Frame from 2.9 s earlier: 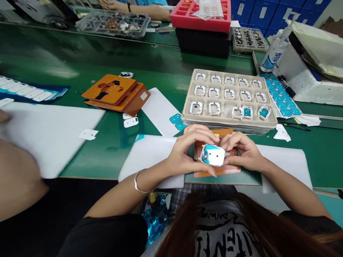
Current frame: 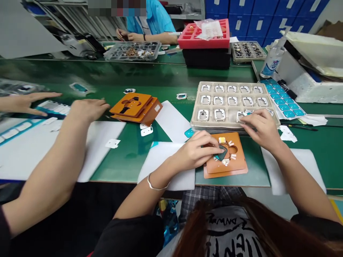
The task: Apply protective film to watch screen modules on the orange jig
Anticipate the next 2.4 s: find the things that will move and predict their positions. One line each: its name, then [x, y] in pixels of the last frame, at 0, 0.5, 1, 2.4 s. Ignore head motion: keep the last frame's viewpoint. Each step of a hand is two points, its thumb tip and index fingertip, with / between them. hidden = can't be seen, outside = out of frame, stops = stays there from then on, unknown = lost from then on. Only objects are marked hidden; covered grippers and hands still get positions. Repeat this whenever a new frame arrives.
teal protective film piece: [221, 152] [227, 151] [227, 149] [224, 146]
white watch case frame: [242, 116] [235, 137] [235, 143] [224, 148]
left hand: [214, 151]/[226, 153] [214, 160]/[230, 150] [220, 175]/[228, 158] [222, 161]/[222, 139]
right hand: [242, 124]/[238, 121] [240, 142]/[234, 138] [230, 154]/[235, 151] [228, 158]/[227, 150]

